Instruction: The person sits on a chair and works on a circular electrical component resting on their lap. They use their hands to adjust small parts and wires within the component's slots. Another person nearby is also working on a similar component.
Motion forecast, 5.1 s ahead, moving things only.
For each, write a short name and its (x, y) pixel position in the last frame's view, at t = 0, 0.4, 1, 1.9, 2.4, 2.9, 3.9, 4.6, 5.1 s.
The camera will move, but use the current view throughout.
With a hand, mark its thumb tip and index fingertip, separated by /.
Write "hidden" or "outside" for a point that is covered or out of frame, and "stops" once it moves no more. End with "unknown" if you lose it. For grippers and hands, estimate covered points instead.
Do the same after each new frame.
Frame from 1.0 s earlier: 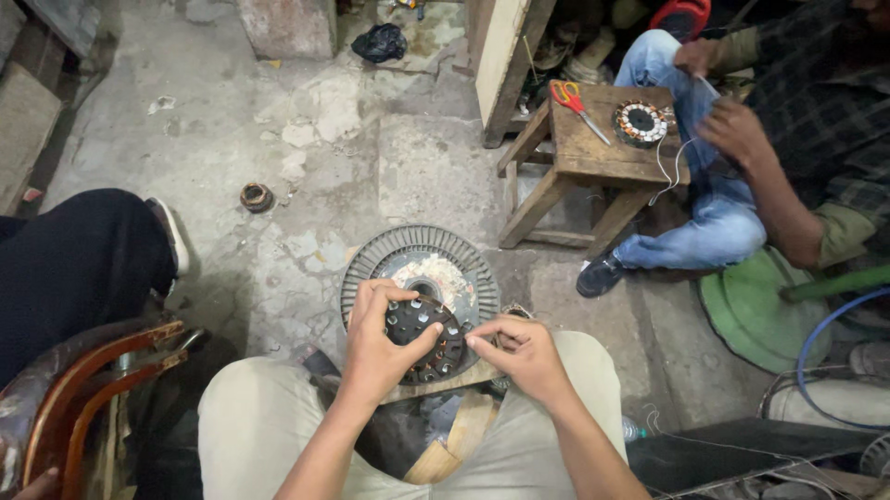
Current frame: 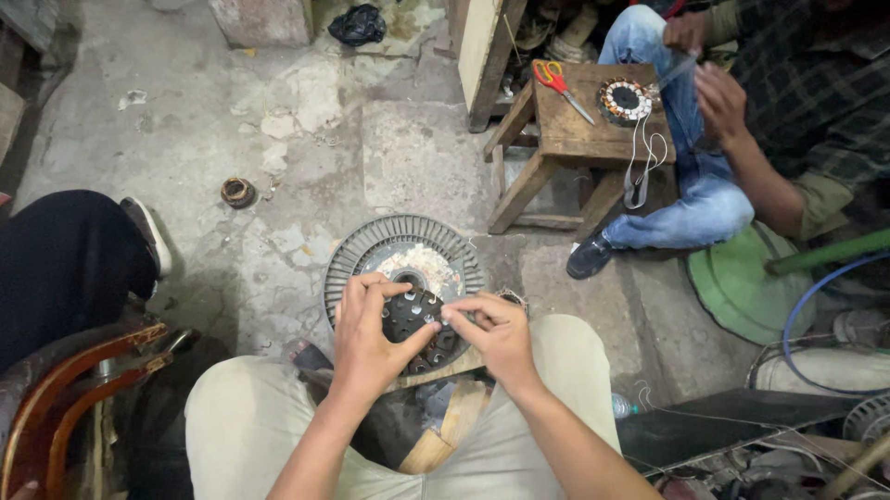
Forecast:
left hand: (436, 330)/(402, 286) (431, 328)/(401, 288) (430, 335)/(404, 295) (419, 325)/(388, 289) (414, 318)/(380, 285) (415, 317)/(389, 278) (430, 334)/(403, 297) (432, 336)/(404, 299) (424, 324)/(393, 291)
right hand: (449, 319)/(448, 311) (450, 314)/(448, 312) (444, 333)/(435, 327) (454, 334)/(452, 323) (448, 338)/(445, 325) (435, 341)/(430, 330) (452, 306)/(451, 303) (449, 310)/(446, 303) (461, 330)/(458, 324)

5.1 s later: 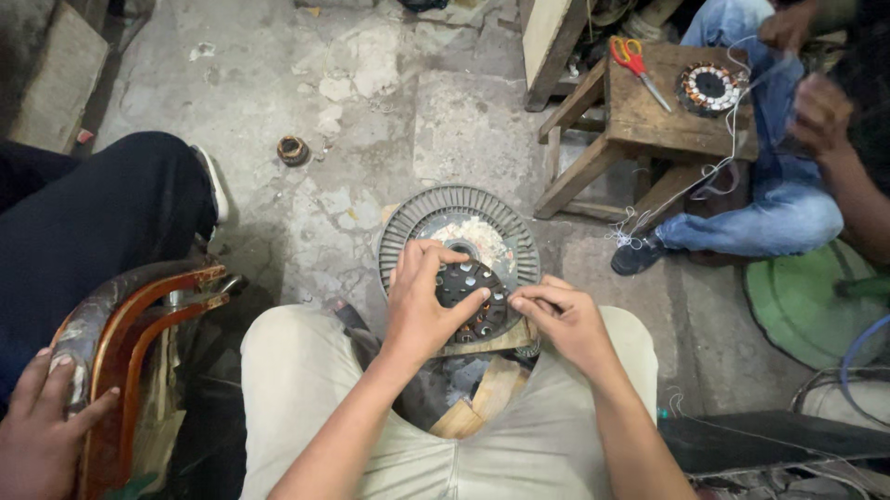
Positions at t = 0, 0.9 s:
right hand: (515, 308)/(512, 301) (499, 289)/(499, 279)

